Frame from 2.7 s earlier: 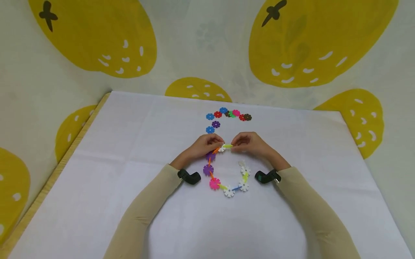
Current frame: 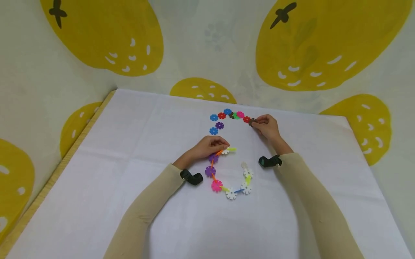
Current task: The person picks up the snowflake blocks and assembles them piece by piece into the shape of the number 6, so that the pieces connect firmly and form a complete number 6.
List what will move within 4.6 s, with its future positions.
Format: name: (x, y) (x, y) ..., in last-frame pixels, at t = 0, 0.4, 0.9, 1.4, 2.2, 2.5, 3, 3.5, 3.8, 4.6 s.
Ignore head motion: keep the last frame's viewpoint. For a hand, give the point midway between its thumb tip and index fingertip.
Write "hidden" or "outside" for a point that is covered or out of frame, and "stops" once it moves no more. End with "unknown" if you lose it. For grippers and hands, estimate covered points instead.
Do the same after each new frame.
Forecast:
brown snowflake block: (252, 122) (250, 128) (248, 138) (241, 149) (237, 149) (236, 149) (236, 148) (237, 149) (235, 151) (231, 152)
right hand: (260, 121) (257, 125) (254, 136) (247, 146) (244, 147) (243, 146) (246, 148) (251, 163) (249, 157) (243, 157)

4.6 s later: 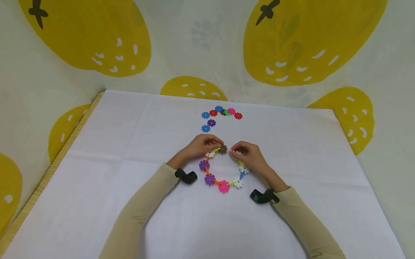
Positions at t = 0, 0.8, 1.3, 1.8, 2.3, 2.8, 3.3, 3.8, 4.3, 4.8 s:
left hand: (225, 146) (225, 145) (224, 145) (224, 145) (221, 149) (219, 154) (222, 152) (242, 178) stops
right hand: (235, 153) (233, 152) (232, 152) (234, 151) (243, 156) (243, 159) stops

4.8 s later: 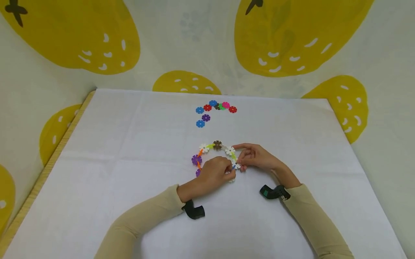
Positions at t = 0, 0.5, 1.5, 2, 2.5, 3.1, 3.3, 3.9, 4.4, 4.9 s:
purple snowflake block: (206, 118) (206, 118) (206, 118) (206, 118) (206, 118) (204, 118) (205, 118) (209, 125) (210, 136) (210, 143)
left hand: (235, 173) (234, 167) (213, 152) (211, 150) (212, 152) (212, 152) (211, 151) stops
right hand: (241, 155) (241, 155) (237, 135) (224, 127) (218, 120) (211, 116) (211, 117) (215, 123) (217, 134) (217, 141)

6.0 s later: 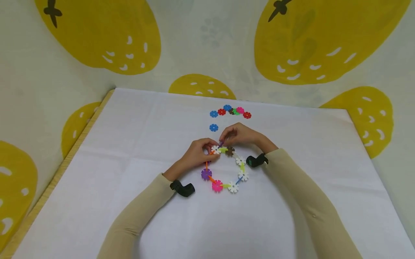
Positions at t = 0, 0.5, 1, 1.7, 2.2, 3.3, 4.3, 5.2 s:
blue snowflake block: (214, 127) (214, 127) (214, 128) (217, 129) (224, 134) (228, 142) (225, 144) (220, 146)
right hand: (227, 143) (223, 133) (219, 128) (222, 128) (228, 129) (232, 138) (231, 141) (229, 140)

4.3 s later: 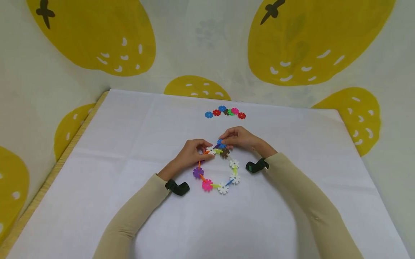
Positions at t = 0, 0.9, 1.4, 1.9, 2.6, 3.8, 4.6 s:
multicolored snowflake block ring: (216, 169) (215, 175) (215, 176) (215, 177) (215, 178) (216, 173) (216, 174)
red snowflake block: (242, 115) (242, 115) (242, 115) (242, 115) (241, 117) (230, 134) (220, 141)
left hand: (218, 152) (218, 145) (217, 147) (218, 148) (218, 147) (216, 143) (216, 144)
right hand: (226, 141) (224, 141) (238, 129) (245, 119) (246, 116) (236, 134) (225, 144)

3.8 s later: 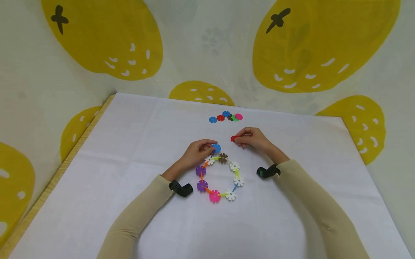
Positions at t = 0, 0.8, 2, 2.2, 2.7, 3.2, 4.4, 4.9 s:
red snowflake block: (234, 139) (224, 146) (220, 142) stops
pink snowflake block: (239, 117) (239, 117) (239, 117) (239, 117) (238, 116) (239, 117) (235, 133) (227, 139)
right hand: (240, 138) (228, 148) (242, 127) (243, 123) (244, 117) (243, 116) (240, 129) (232, 136)

